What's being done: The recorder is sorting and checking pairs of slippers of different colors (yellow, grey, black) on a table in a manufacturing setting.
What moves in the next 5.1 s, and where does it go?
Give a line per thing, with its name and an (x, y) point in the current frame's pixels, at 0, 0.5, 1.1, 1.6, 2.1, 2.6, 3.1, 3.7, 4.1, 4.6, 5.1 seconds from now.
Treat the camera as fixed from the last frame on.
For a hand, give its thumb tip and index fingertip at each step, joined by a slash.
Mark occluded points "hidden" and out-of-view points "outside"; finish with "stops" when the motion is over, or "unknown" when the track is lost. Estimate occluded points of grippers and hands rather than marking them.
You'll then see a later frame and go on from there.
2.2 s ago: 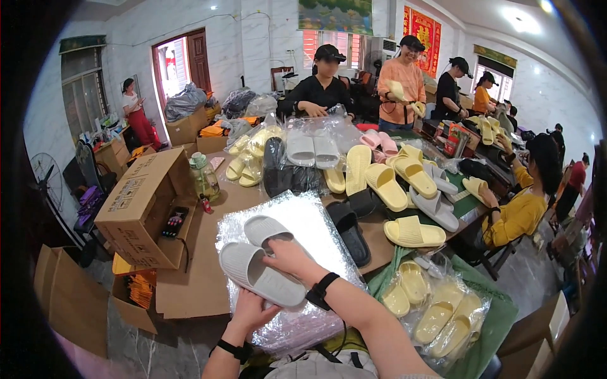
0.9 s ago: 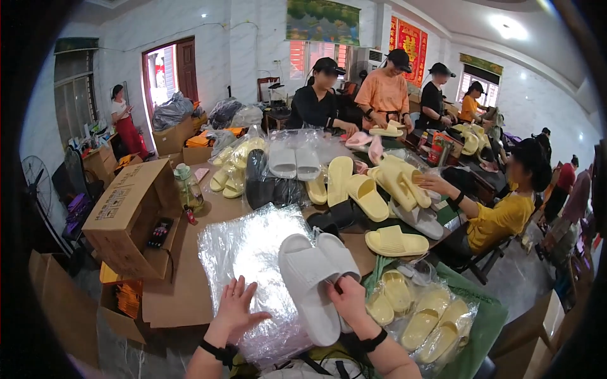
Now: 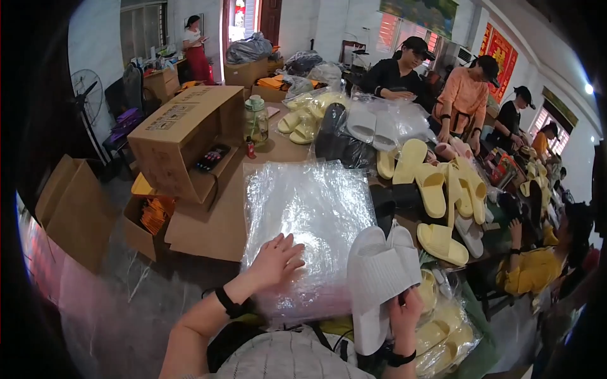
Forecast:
pair of grey slippers: (383, 279) (340, 292) (341, 289) (349, 290) (345, 283) (334, 224) (332, 228) (325, 225) (326, 226) (347, 252) (470, 302)
clear plastic bag: (305, 232) (308, 230) (305, 225) (306, 228) (311, 234) (323, 237) (325, 239) (321, 234) (323, 234) (344, 260) (462, 312)
left hand: (300, 268)/(300, 246) (312, 238)/(314, 226) (294, 259)/(295, 236) (298, 253)/(302, 245) (317, 261)/(329, 250) (330, 289)/(348, 278) (288, 246)/(291, 221) (291, 241)/(292, 217) (292, 242)/(287, 214) (292, 245)/(281, 214) (288, 242)/(281, 212)
right hand: (394, 293)/(398, 287) (355, 305)/(362, 301) (353, 296)/(363, 298) (368, 305)/(376, 303) (351, 291)/(360, 292) (337, 229)/(341, 231) (325, 295)/(326, 276) (318, 227)/(335, 224) (324, 223)/(329, 224) (352, 255)/(357, 256) (476, 302)/(479, 304)

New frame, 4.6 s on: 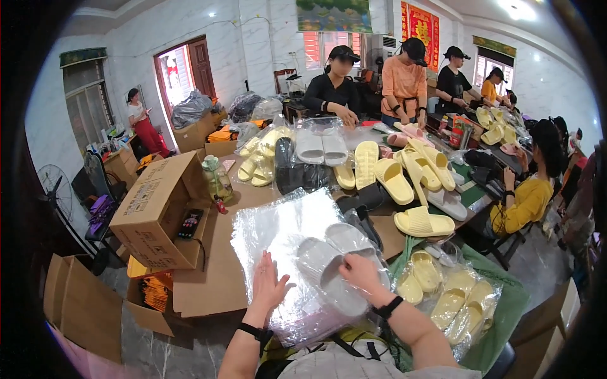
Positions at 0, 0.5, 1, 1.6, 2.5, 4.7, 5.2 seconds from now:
pair of grey slippers: (337, 265) (471, 261) (436, 278) (434, 267) (444, 261) stops
pair of black slippers: (362, 210) (362, 210) (362, 210) (362, 210) (365, 215) (328, 244) (379, 249)
clear plastic bag: (337, 273) (467, 272) (435, 284) (432, 271) (444, 262) stops
right hand: (343, 266)/(348, 265) (477, 258)/(481, 259) (440, 280)/(442, 278) (436, 259)/(436, 260) (356, 214)/(375, 189) (325, 240)/(334, 241) (386, 250)/(391, 254)

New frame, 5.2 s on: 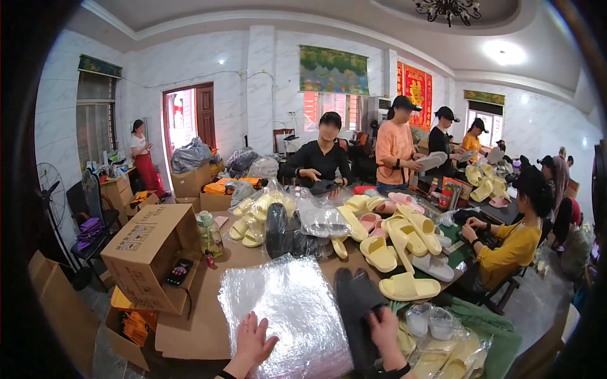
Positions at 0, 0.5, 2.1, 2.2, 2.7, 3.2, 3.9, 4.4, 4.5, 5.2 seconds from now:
pair of black slippers: (362, 313) (325, 336) (400, 329) (392, 333) (346, 358) (334, 358) (314, 338) (299, 317) stops
clear plastic bag: (285, 315) (285, 315) (285, 315) (285, 315) (281, 316) (278, 315) (293, 320) (292, 322) (292, 324) (297, 324)
left hand: (278, 339)/(265, 321) (276, 340)/(269, 330) (292, 354)/(291, 336) (291, 348)/(291, 335) (276, 322)/(281, 319) (311, 356)/(307, 332) (320, 360)/(333, 351) (311, 377)/(322, 363) (297, 365)/(300, 344) (275, 337)/(265, 316)
right hand: (370, 313)/(375, 316) (335, 333)/(343, 333) (395, 336)/(402, 321) (397, 339)/(401, 325) (354, 365)/(367, 361) (333, 363)/(346, 360) (319, 349)/(324, 343) (299, 326)/(308, 312) (307, 342)/(311, 322) (302, 318)/(317, 315)

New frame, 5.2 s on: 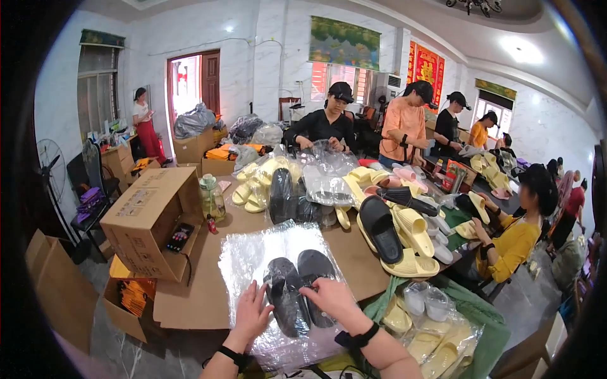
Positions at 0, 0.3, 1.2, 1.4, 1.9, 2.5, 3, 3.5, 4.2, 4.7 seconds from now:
pair of black slippers: (302, 290) (299, 290) (344, 306) (427, 295) (434, 334) (420, 313) stops
pair of black slippers: (387, 219) (387, 219) (387, 219) (387, 219) (387, 219) (387, 219) (387, 219) (387, 219) (362, 210) (287, 286)
clear plastic bag: (296, 296) (296, 294) (344, 310) (424, 300) (432, 337) (419, 315) (422, 311) stops
left hand: (272, 308)/(264, 286) (272, 310)/(262, 286) (270, 312)/(252, 286) (270, 312)/(254, 287) (263, 307)/(253, 282) (262, 307)/(252, 284) (270, 310)/(256, 286) (270, 310)/(254, 285) (275, 309)/(257, 285) (277, 311)/(275, 298)
right hand: (302, 289)/(317, 287) (292, 291)/(306, 289) (348, 310)/(356, 309) (432, 300)/(437, 304) (440, 335)/(445, 335) (426, 307)/(427, 307) (433, 300)/(434, 310) (385, 240)/(393, 230) (381, 197)/(382, 194) (282, 292)/(274, 275)

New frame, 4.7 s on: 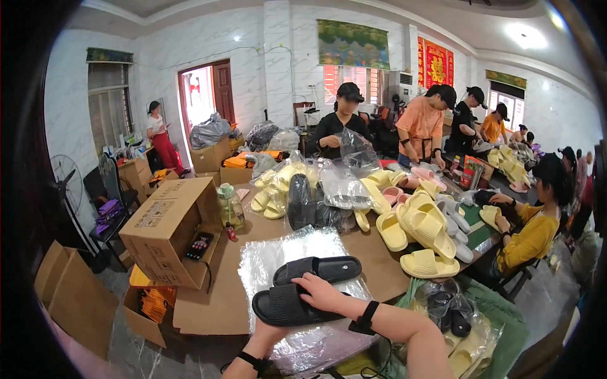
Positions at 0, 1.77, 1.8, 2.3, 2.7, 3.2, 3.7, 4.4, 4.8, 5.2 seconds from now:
pair of black slippers: (305, 289) (316, 292) (316, 292) (367, 290) (394, 302) (385, 307) (383, 311) (338, 340) (345, 337) (335, 326)
left hand: (295, 315)/(294, 302) (295, 314)/(278, 293) (295, 314)/(278, 293) (296, 316)/(280, 293) (298, 323)/(294, 300) (306, 329)/(306, 312) (306, 332)/(306, 320) (306, 304)/(310, 304) (317, 310)/(321, 304) (326, 318)/(332, 311)
right hand: (300, 296)/(293, 279) (315, 291)/(329, 287) (315, 291)/(328, 287) (371, 288)/(382, 293) (400, 297)/(403, 296) (393, 304)/(398, 302) (390, 310)/(396, 308) (354, 344)/(369, 339) (353, 346)/(368, 342) (342, 328)/(357, 328)

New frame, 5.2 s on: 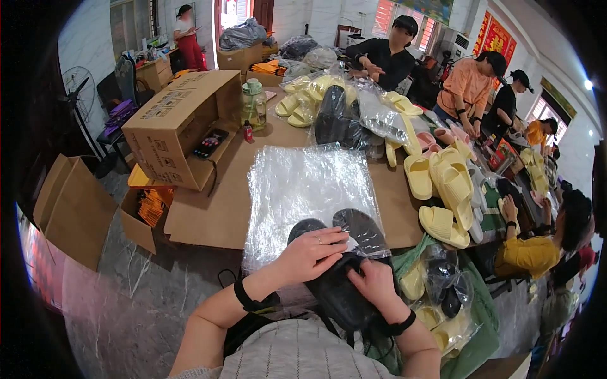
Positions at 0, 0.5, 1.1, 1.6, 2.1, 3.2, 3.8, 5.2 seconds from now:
pair of black slippers: (341, 265) (329, 245) (323, 209) (319, 211) (315, 211) (438, 275) (456, 311) (473, 305)
clear plastic bag: (315, 220) (320, 226) (320, 225) (315, 223) (316, 221) (436, 279) (455, 310) (473, 306)
left hand: (338, 255)/(346, 247) (348, 272)/(360, 262) (326, 277)/(337, 255) (300, 240)/(294, 207) (299, 243)/(294, 211) (292, 238)/(287, 213) stops
right hand: (347, 270)/(362, 274) (334, 257)/(338, 252) (322, 221)/(335, 215) (351, 243)/(354, 242) (314, 206)/(331, 209) (457, 281)/(459, 286) (468, 313)/(477, 318) (443, 229)/(460, 221)

